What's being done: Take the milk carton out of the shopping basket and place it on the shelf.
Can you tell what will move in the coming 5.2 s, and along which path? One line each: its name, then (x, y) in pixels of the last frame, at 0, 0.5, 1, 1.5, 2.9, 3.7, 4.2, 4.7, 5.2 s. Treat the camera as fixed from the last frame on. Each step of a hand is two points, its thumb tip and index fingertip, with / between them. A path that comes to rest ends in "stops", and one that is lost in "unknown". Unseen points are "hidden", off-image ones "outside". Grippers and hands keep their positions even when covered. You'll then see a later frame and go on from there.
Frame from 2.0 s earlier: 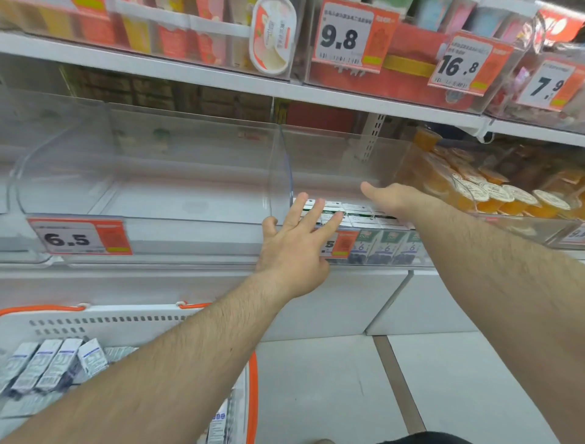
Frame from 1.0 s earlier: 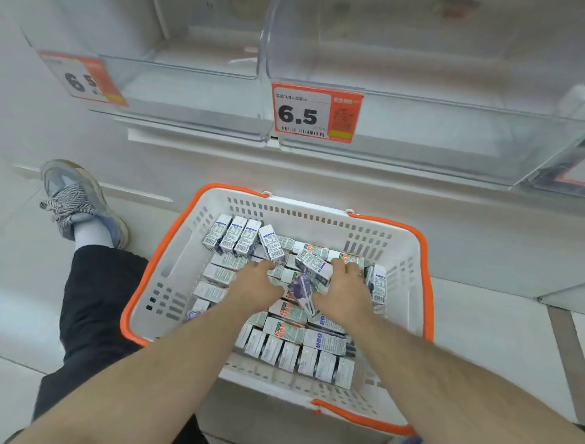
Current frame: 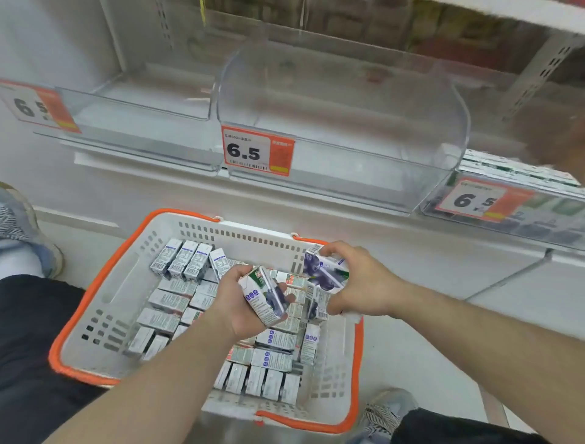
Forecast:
white and purple milk carton: (326, 268) (406, 224) (424, 203) (503, 195) hidden hidden hidden hidden hidden
white and purple milk carton: (324, 282) (408, 250) (434, 253) (460, 203) (542, 170) (539, 219) (520, 218) (527, 214) (499, 226)
white and purple milk carton: (263, 295) (357, 300) (375, 280) (409, 260) (495, 246) (413, 202) (442, 199) (433, 212) (457, 208)
left hand: (258, 269)/(277, 279) (386, 220)/(407, 251) (427, 244)/(427, 242) (422, 184)/(449, 202) (498, 160)/(514, 180) (419, 120)/(447, 144) (472, 115)/(469, 134) (450, 189)/(436, 150) (468, 150)/(476, 168)
right hand: (327, 309)/(317, 254) (380, 274)/(405, 214) (416, 216)/(421, 203) (466, 208)/(495, 165) outside (485, 242)/(498, 160) (457, 231)/(502, 157) (462, 223)/(497, 150) (437, 218)/(481, 156)

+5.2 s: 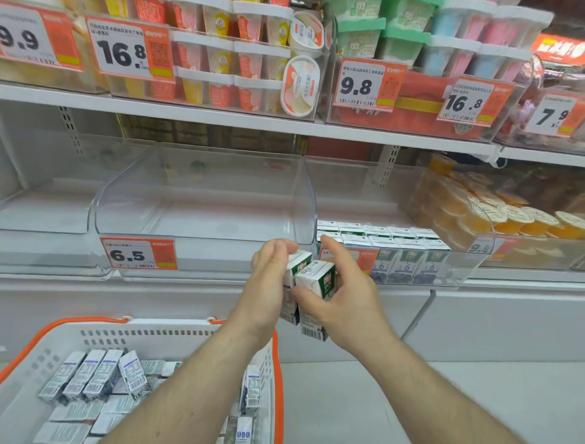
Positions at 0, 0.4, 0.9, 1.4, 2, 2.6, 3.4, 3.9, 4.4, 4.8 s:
white and purple milk carton: (315, 295) (325, 300) (329, 295) (379, 274) (440, 219) (429, 236) (423, 233) (400, 232) hidden hidden
white and purple milk carton: (294, 282) (305, 280) (322, 265) (383, 244) (445, 207) hidden hidden hidden hidden hidden
left hand: (287, 237)/(305, 247) (309, 297)/(316, 240) (344, 319)/(328, 248) (380, 293)/(384, 220) (385, 251)/(377, 228) (384, 251)/(376, 228) (384, 249)/(376, 229) (384, 249)/(374, 229) (356, 266)/(354, 243) (181, 355)/(184, 331)
right hand: (290, 291)/(316, 234) (297, 288)/(314, 240) (323, 264)/(328, 247) (385, 235)/(384, 222) (438, 211)/(444, 200) (417, 218)/(447, 236) (381, 212)/(403, 219) (355, 207)/(371, 219) (365, 230)/(370, 248) (222, 340)/(224, 361)

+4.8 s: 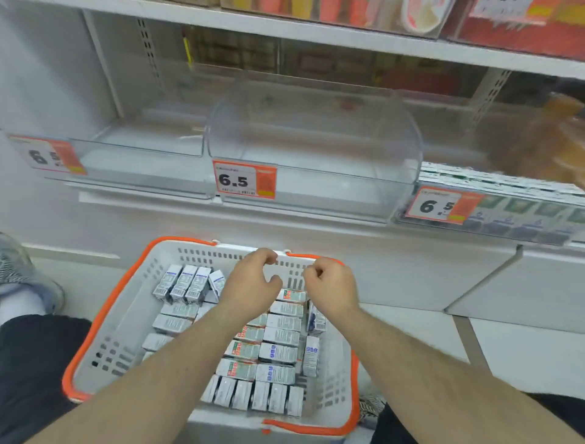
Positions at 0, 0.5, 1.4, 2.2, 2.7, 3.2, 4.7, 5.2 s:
pair of white and purple milk cartons: (208, 284) (208, 284) (248, 304) (254, 310) (285, 248) (304, 227) (460, 115) (414, 157)
pair of white and purple milk cartons: (175, 282) (174, 278) (218, 295) (215, 296) hidden hidden hidden hidden
left hand: (276, 274)/(277, 255) (212, 295)/(198, 278) (245, 316)/(226, 285) (242, 321)/(230, 283) (287, 245)/(282, 243) (328, 239)/(312, 208) (437, 183)/(412, 152) (433, 181)/(410, 147)
right hand: (311, 267)/(312, 284) (248, 306)/(246, 311) (248, 328)/(266, 312) (252, 319)/(272, 302) (279, 258)/(284, 205) (320, 234)/(329, 169) (475, 88)/(483, 93) (410, 131)/(405, 153)

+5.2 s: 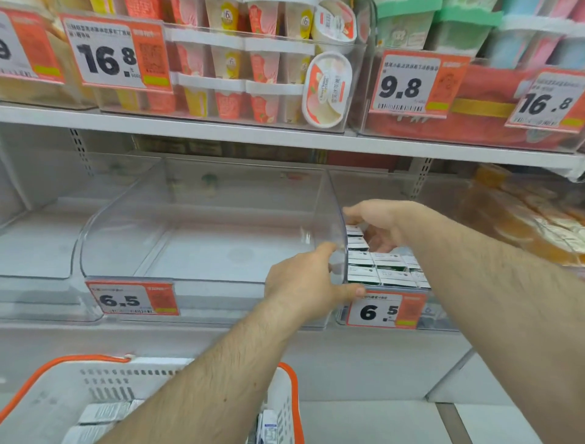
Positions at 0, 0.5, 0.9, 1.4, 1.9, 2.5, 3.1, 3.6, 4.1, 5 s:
pair of white and purple milk cartons: hidden hidden hidden outside outside (212, 391) (259, 370) (299, 353) (419, 201) (379, 239)
left hand: (366, 282)/(339, 238) (368, 283)/(341, 239) (292, 293)/(288, 260) (157, 443)/(131, 417) outside (235, 419)/(224, 351) (273, 406)/(257, 312) (317, 379)/(308, 318) (377, 280)/(336, 251) (374, 279)/(338, 254)
right hand: (343, 214)/(343, 235) (341, 202)/(352, 228) (332, 198)/(331, 222) (195, 387)/(195, 414) (188, 414)/(191, 424) (189, 402)/(248, 314) (233, 367)/(274, 291) (275, 344)/(294, 277) (426, 176)/(432, 172) (369, 213)/(375, 235)

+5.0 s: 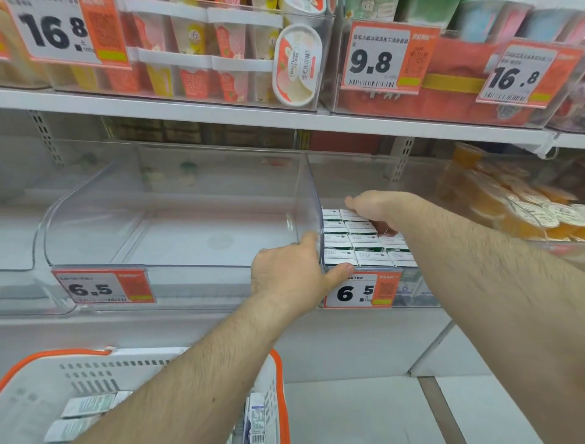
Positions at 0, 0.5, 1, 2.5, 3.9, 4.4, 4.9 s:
pair of white and purple milk cartons: hidden hidden outside outside (135, 425) (174, 352) (206, 346)
white and purple milk carton: (255, 417) (255, 417) (255, 417) (226, 416) outside stops
left hand: (351, 259)/(316, 236) (333, 245)/(313, 218) (176, 428)/(185, 416) outside (127, 412)/(144, 409) (179, 348)/(186, 349) (239, 390)/(206, 296)
right hand: (348, 195)/(354, 217) (368, 178)/(364, 191) (205, 407)/(213, 424) (226, 439)/(236, 376) (189, 395)/(171, 384) (146, 373)/(194, 319) (200, 403)/(178, 257)

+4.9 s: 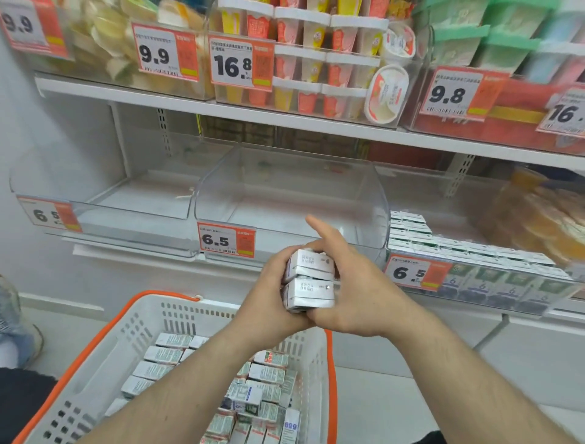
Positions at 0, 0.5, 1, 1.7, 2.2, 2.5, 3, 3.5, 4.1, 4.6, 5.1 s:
pair of white and purple milk cartons: (309, 280) (394, 244) (454, 203) (431, 228) (440, 226) stops
white and purple milk carton: (242, 396) hidden hidden hidden hidden (250, 396) (252, 403) (231, 385) (265, 339) (276, 338) (284, 339)
white and purple milk carton: (290, 426) (290, 426) (290, 426) (290, 426) (290, 426) (290, 426) (287, 437) (289, 430) (311, 334) (321, 340) (322, 341)
left hand: (325, 316)/(311, 247) (392, 258)/(384, 219) (399, 239)/(396, 233) (400, 241)/(391, 239) (288, 329)/(291, 323) (240, 389)/(244, 372) (243, 411)/(253, 385) (236, 396)/(235, 373) (287, 362)/(273, 321) (302, 370)/(291, 324) (317, 367)/(299, 326)
right hand: (306, 312)/(304, 216) (379, 235)/(401, 206) (458, 189)/(476, 184) (419, 204)/(436, 215) (302, 284)/(314, 299) (288, 384)/(286, 373) outside/(292, 386) (293, 425)/(287, 398) (309, 356)/(314, 318) (314, 358)/(312, 324) (314, 361)/(307, 322)

